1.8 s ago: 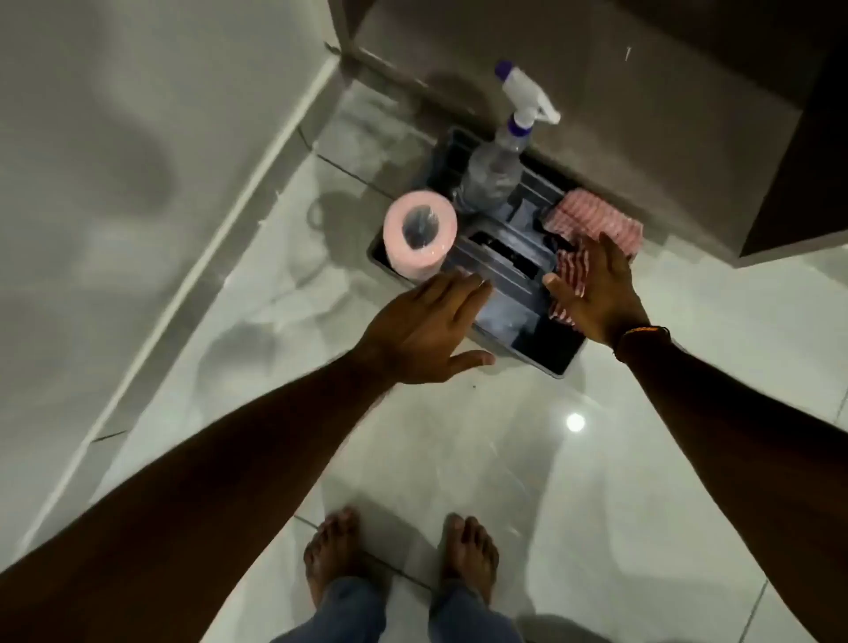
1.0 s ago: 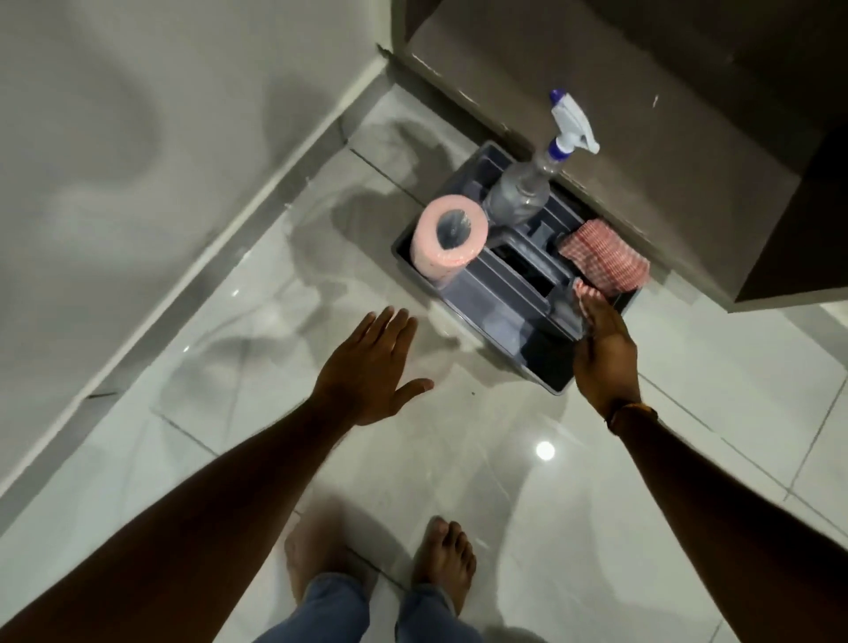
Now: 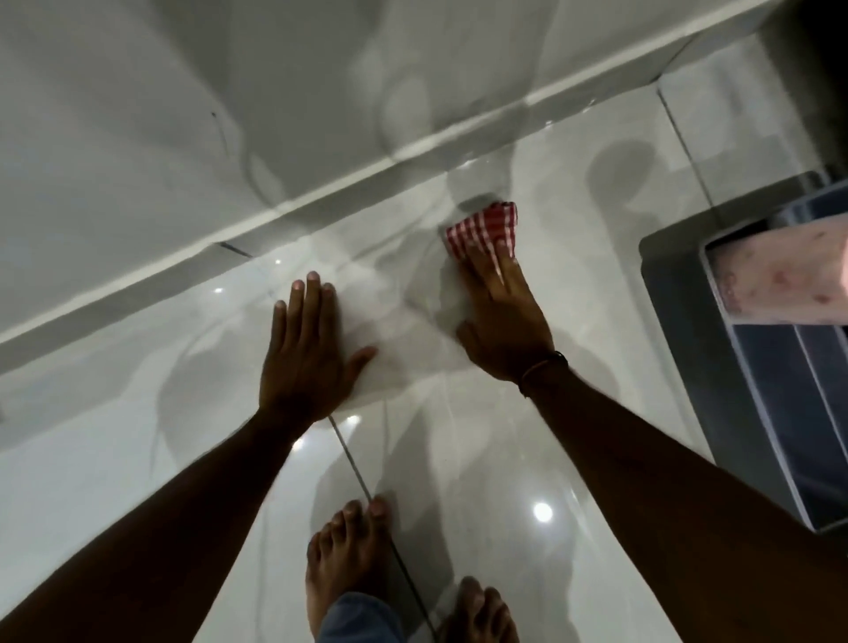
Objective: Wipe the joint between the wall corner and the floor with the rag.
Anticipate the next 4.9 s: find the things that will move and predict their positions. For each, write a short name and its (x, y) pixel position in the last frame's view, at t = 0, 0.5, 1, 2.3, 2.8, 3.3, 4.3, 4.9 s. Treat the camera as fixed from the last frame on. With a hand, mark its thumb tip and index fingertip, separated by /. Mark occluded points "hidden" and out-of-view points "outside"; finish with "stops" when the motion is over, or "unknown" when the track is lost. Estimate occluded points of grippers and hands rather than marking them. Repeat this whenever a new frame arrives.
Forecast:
red and white checked rag: (484, 235) (575, 168) (611, 110) (473, 170) (635, 99) (422, 192) (515, 153) (587, 117)
left hand: (371, 349)/(321, 290) (372, 336)/(322, 275) (370, 337)/(323, 274) (373, 334)/(319, 272) (369, 334)/(314, 271) (371, 333)/(289, 271) (338, 335)/(265, 276) (336, 336)/(262, 275)
right hand: (465, 319)/(463, 250) (560, 217)/(567, 165) (577, 152)/(596, 114) (480, 218)/(456, 177) (604, 142)/(624, 93) (407, 239)/(397, 193) (504, 210)/(494, 166) (565, 174)/(565, 124)

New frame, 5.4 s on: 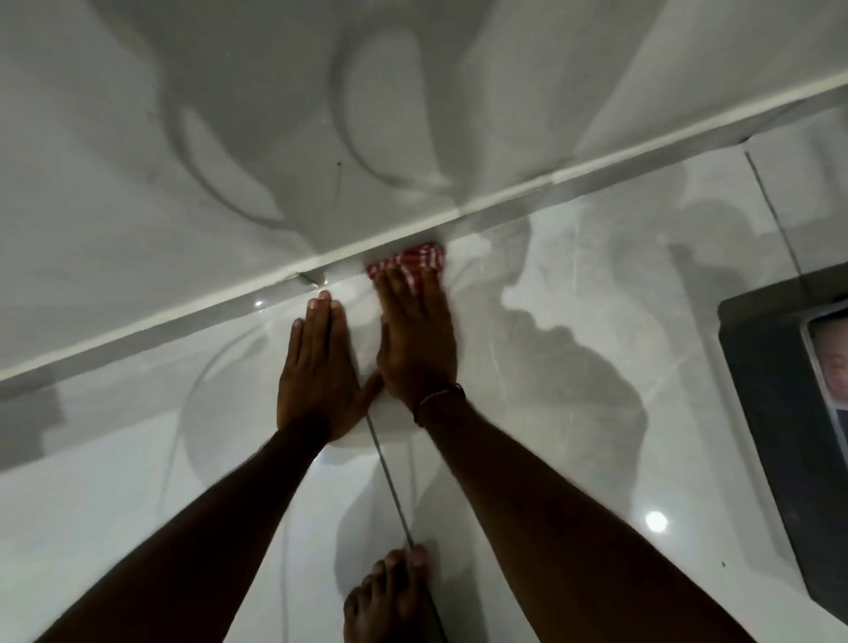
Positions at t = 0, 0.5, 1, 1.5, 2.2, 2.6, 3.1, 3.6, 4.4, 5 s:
red and white checked rag: (408, 266) (390, 273) (625, 197) (741, 164) (421, 261) (415, 264) (485, 241) (746, 166) (383, 277) (485, 241)
left hand: (384, 366)/(330, 305) (368, 350)/(335, 304) (385, 356)/(335, 301) (381, 357)/(332, 299) (384, 354)/(332, 299) (384, 352)/(331, 299) (386, 354)/(331, 300) (386, 354)/(331, 298) (378, 359)/(336, 300) (387, 356)/(333, 298)
right hand: (395, 316)/(389, 273) (387, 330)/(372, 281) (598, 242)/(595, 203) (693, 197)/(711, 160) (412, 313)/(399, 273) (401, 325)/(390, 272) (482, 289)/(462, 246) (678, 191)/(721, 152) (375, 330)/(365, 293) (485, 287)/(461, 241)

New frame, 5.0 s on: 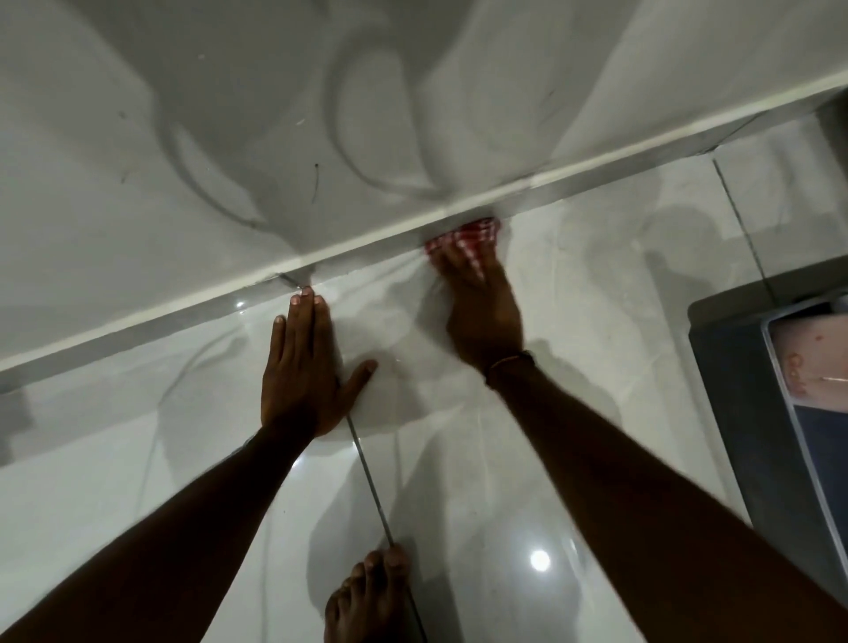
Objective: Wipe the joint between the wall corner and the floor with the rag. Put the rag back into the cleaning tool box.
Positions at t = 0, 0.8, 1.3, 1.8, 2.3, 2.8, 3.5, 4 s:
red and white checked rag: (464, 245) (556, 219) (394, 270) (449, 249) (700, 173) (385, 272) (637, 404) outside
left hand: (368, 358)/(313, 301) (326, 352)/(293, 306) (315, 351)/(290, 310) (315, 353)/(291, 309) (313, 350)/(287, 306) (314, 351)/(287, 307) (458, 430)/(448, 342) outside
right hand: (465, 290)/(441, 245) (528, 260)/(535, 215) (392, 320)/(374, 273) (455, 297)/(427, 252) (664, 211)/(669, 170) (372, 334)/(356, 276) (641, 486)/(608, 394) outside

